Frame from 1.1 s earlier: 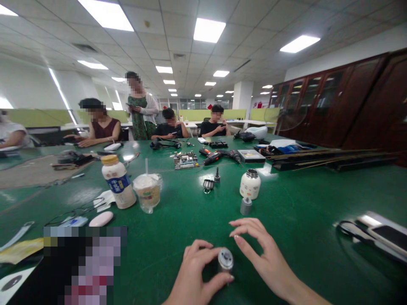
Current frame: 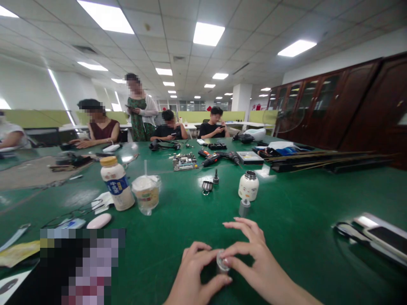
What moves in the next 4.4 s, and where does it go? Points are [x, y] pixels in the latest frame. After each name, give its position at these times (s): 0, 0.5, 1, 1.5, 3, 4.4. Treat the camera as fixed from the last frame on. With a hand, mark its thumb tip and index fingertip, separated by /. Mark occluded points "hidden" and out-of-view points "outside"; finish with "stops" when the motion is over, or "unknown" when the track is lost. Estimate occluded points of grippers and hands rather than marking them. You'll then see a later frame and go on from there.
left hand: [230, 281]/[229, 258] [231, 281]/[229, 255] [229, 283]/[222, 243] [222, 252]/[225, 250] [222, 259]/[229, 237] [219, 258]/[228, 237]
right hand: [224, 258]/[220, 258] [226, 252]/[221, 254] [241, 236]/[240, 260] [224, 278]/[223, 258] [223, 275]/[222, 261] [223, 277]/[223, 262]

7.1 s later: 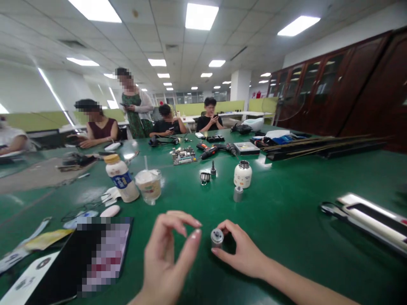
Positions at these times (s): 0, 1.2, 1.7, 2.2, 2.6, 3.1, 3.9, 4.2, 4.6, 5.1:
right hand: [215, 250]/[217, 237] [218, 248]/[216, 237] [229, 245]/[216, 225] [217, 230]/[214, 231] [227, 218]/[224, 215] [217, 232]/[210, 229] [222, 227]/[217, 222] [222, 221]/[223, 220] [227, 218]/[226, 216] [220, 227]/[220, 227]

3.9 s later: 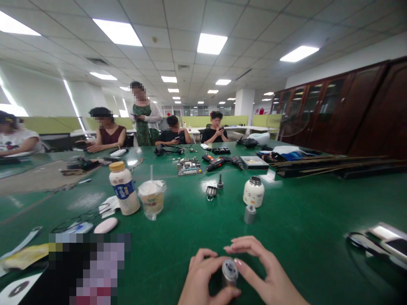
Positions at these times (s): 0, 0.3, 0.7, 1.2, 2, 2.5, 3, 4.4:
small silver cylindrical motor: [230, 274] [230, 275] [230, 274] [230, 276] [230, 274] outside outside outside
left hand: [236, 292]/[234, 264] [238, 294]/[234, 263] [238, 297]/[232, 260] [239, 296]/[235, 264] [227, 292]/[233, 269] outside/[227, 303] unknown
right hand: [238, 260]/[231, 252] [236, 251]/[237, 249] [240, 246]/[238, 242] [234, 259]/[234, 259] [228, 285]/[228, 268] outside outside outside

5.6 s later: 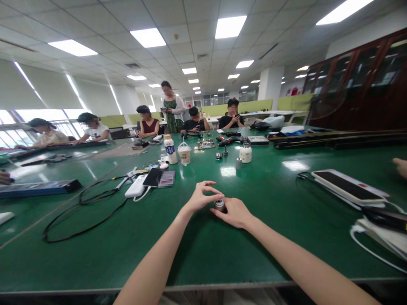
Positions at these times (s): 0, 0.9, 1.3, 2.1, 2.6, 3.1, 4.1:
small silver cylindrical motor: [220, 206] [221, 204] [220, 199] [221, 168] stops
left hand: [221, 196]/[221, 194] [220, 198]/[221, 196] [221, 200]/[221, 187] [224, 168]/[222, 167] stops
right hand: [213, 209]/[217, 204] [213, 211]/[221, 205] [215, 205]/[221, 201] [221, 166]/[221, 164] [222, 160]/[221, 163] [225, 163]/[223, 164] [222, 159]/[220, 163]

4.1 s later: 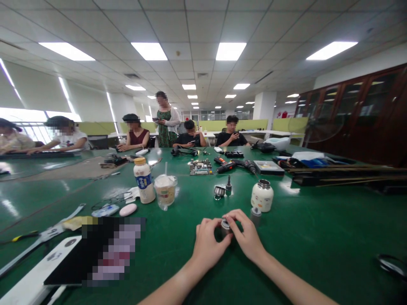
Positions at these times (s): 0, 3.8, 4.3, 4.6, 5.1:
small silver cylindrical motor: [226, 227] [220, 233] stops
right hand: [229, 217]/[224, 221] [219, 224]/[216, 222] [217, 240]/[218, 222] [215, 242]/[218, 231] [215, 241]/[218, 234]

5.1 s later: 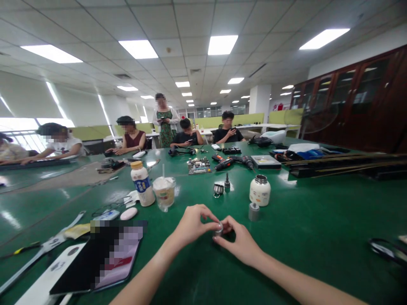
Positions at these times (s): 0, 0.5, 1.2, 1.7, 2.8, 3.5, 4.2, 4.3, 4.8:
left hand: [223, 226]/[220, 223] [209, 224]/[209, 222] [222, 225]/[220, 223] [223, 225]/[224, 218] [209, 228]/[212, 215] [220, 226]/[222, 211] [214, 216]/[214, 203] [210, 218]/[210, 206] [211, 217]/[211, 206]

